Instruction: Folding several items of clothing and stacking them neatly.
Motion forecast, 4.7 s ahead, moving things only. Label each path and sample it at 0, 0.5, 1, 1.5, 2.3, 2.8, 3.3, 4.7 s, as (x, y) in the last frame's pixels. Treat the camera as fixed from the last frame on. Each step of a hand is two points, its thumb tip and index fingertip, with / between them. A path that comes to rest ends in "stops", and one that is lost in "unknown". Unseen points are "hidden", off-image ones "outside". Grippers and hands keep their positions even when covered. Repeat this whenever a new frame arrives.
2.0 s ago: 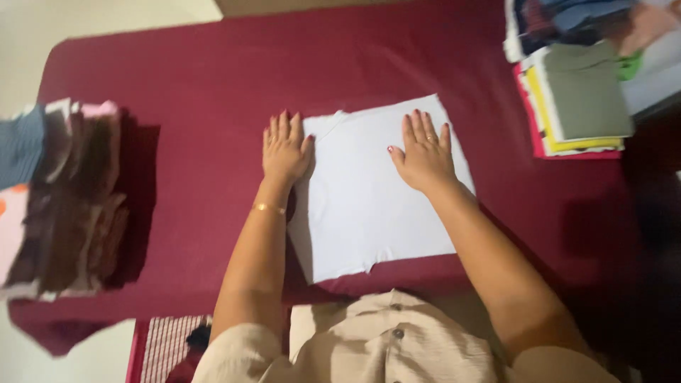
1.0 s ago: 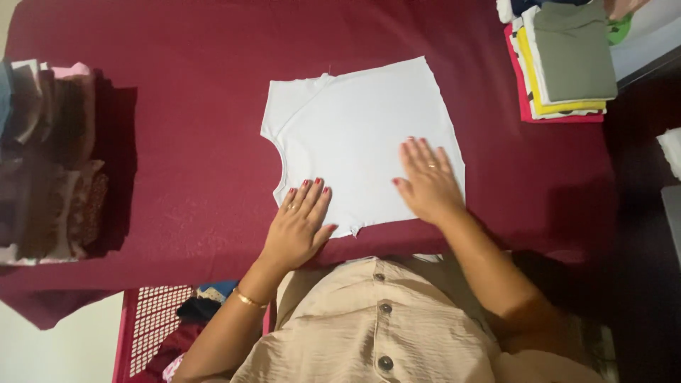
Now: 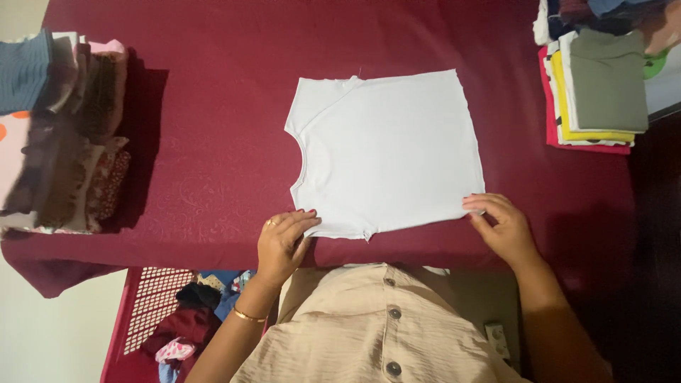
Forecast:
small white T-shirt with cloud print: (385, 154) (385, 135) (381, 128) (380, 125) (379, 127) (379, 127) (383, 125) (380, 157)
left hand: (310, 235)/(316, 220) (300, 198)/(299, 201) (302, 157)/(295, 159) (301, 151)/(295, 153) (365, 183)/(352, 150) (342, 187)/(333, 155) (310, 184)/(320, 171) (349, 184)/(336, 150)
right hand: (472, 216)/(467, 206) (475, 184)/(472, 171) (460, 146)/(468, 134) (468, 136)/(476, 137) (384, 179)/(389, 145) (442, 164)/(455, 134) (475, 166)/(464, 157) (426, 165)/(440, 133)

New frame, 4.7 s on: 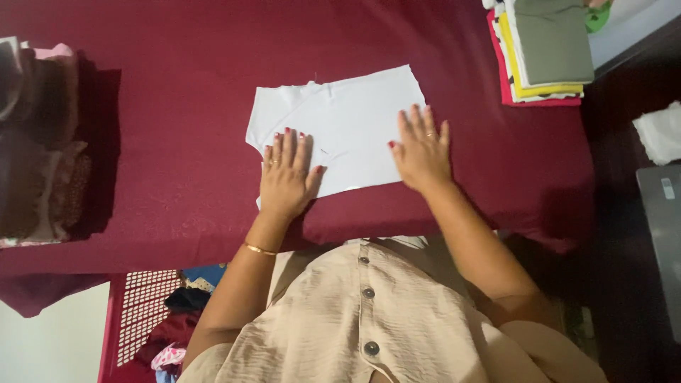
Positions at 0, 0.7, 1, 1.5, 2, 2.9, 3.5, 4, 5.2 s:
small white T-shirt with cloud print: (343, 136) (343, 136) (343, 136) (348, 137) (347, 150) (347, 152) (357, 147) (349, 152) (349, 152)
left hand: (318, 166)/(303, 134) (338, 151)/(326, 120) (315, 122)/(303, 93) (276, 99)/(263, 90) (265, 161)/(270, 149) (312, 151)/(296, 122) (333, 128)/(321, 101) (337, 145)/(326, 112) (375, 148)/(355, 117)
right hand: (393, 141)/(404, 109) (340, 150)/(332, 117) (354, 109)/(357, 79) (397, 82)/(390, 75) (410, 123)/(406, 119) (361, 139)/(371, 109) (422, 99)/(426, 99) (324, 152)/(328, 117) (421, 132)/(436, 110)

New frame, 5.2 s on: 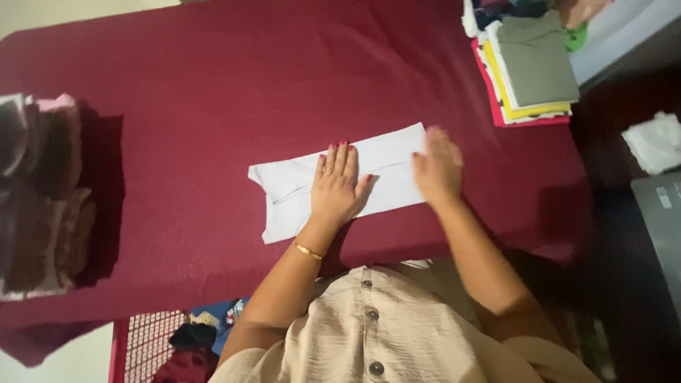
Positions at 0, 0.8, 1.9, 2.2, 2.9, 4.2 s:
small white T-shirt with cloud print: (345, 180) (316, 191) (309, 190) stops
left hand: (370, 175)/(348, 146) (280, 174)/(300, 168) (285, 197)/(264, 168) (278, 200)/(255, 171) (326, 181)/(310, 158) (307, 187)/(283, 161)
right hand: (414, 156)/(426, 133) (323, 168)/(311, 154) (334, 192)/(339, 154) (318, 182)/(320, 149) (325, 185)/(321, 155) (329, 179)/(331, 145)

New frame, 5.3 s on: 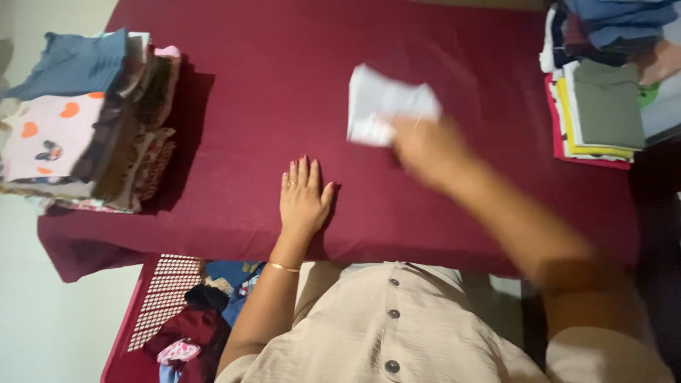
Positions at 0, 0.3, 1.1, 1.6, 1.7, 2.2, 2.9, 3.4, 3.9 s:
small white T-shirt with cloud print: (389, 109) (383, 159) (383, 159) (383, 159) (383, 159) (382, 155) (383, 172) (382, 181) (382, 181)
left hand: (332, 183)/(312, 160) (352, 176)/(339, 151) (373, 146)/(353, 122) (351, 174)/(329, 144) (356, 181)/(329, 147) (350, 176)/(337, 166) (346, 190)/(338, 171) (393, 171)/(386, 145) (361, 168)/(345, 144)
right hand: (398, 137)/(381, 120) (380, 196)/(369, 176) (386, 131)/(396, 107) (439, 177)/(439, 162) (434, 196)/(425, 192) (404, 159)/(403, 145) (430, 140)/(425, 139) (397, 168)/(397, 142) (393, 168)/(399, 141)

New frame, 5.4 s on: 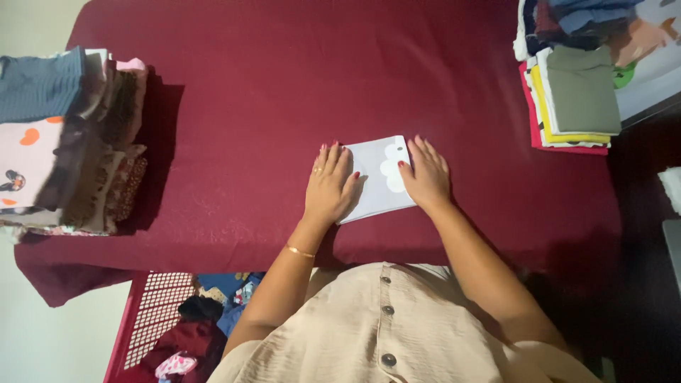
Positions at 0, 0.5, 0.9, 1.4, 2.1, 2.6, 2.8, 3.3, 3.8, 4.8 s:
small white T-shirt with cloud print: (373, 179) (376, 174) (392, 59) (385, 146) (385, 146) (385, 146) (388, 146) (358, 156) (356, 174) (354, 157)
left hand: (357, 174)/(343, 148) (309, 159)/(309, 142) (306, 156)/(314, 146) (367, 185)/(357, 152) (375, 187)/(352, 153) (358, 181)/(362, 167) (357, 179)/(361, 167) (336, 171)/(318, 142) (385, 166)/(370, 141) (287, 163)/(263, 142)
right hand: (400, 162)/(412, 136) (400, 165)/(402, 159) (414, 83)/(400, 65) (366, 177)/(354, 157) (370, 130)/(378, 104) (388, 153)/(406, 123) (374, 177)/(366, 155) (395, 141)/(388, 129) (384, 150)/(393, 140) (383, 134)/(379, 128)

